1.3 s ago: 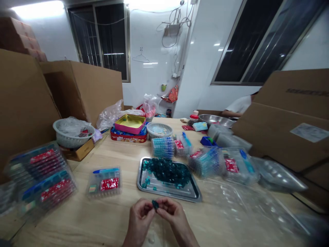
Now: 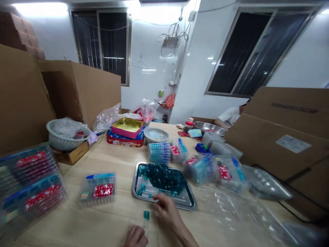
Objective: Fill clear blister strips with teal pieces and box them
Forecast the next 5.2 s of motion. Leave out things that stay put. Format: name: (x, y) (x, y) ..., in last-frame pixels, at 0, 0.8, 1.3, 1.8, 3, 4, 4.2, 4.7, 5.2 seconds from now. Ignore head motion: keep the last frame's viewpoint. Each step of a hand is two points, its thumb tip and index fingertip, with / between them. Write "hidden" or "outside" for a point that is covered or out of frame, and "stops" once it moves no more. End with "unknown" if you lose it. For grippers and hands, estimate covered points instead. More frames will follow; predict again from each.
teal plastic piece: (153, 198) (151, 214) (149, 220) (146, 225) stops
teal plastic piece: hidden hidden hidden hidden hidden (155, 201) (154, 229) outside outside
right hand: (155, 205)/(151, 200) (153, 216)/(153, 210) (152, 220)/(147, 218) (155, 211)/(152, 214) (151, 238)/(144, 240) (159, 206)/(152, 200) (159, 236)/(153, 230) outside (160, 188)/(154, 182)

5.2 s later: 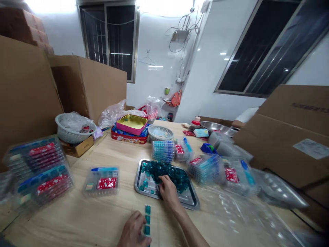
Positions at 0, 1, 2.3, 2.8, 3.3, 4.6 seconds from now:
clear blister strip: (152, 231) (152, 231) (152, 231) outside (100, 207) (96, 174)
teal plastic piece: (148, 209) (148, 209) (148, 209) (137, 226) (121, 199) (117, 167)
teal plastic piece: (148, 220) (148, 220) (148, 220) (134, 238) (115, 203) (111, 168)
teal plastic piece: (147, 231) (147, 231) (147, 231) outside (106, 205) (102, 169)
teal plastic piece: (146, 242) (146, 243) (146, 243) (121, 226) (97, 210) (95, 170)
teal plastic piece: hidden (148, 220) outside (115, 235) (88, 215) (89, 170)
left hand: (148, 241)/(147, 231) (151, 225)/(150, 224) (127, 229)/(130, 232) unknown
right hand: (163, 184)/(157, 178) (148, 227)/(147, 219) outside (150, 232)/(141, 222) (123, 196)/(122, 190) (114, 170)/(116, 167)

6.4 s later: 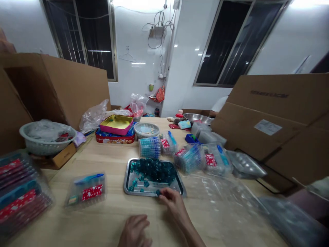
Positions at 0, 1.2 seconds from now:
teal plastic piece: (158, 193) (146, 212)
right hand: (160, 195)/(159, 196) (151, 212)/(152, 215)

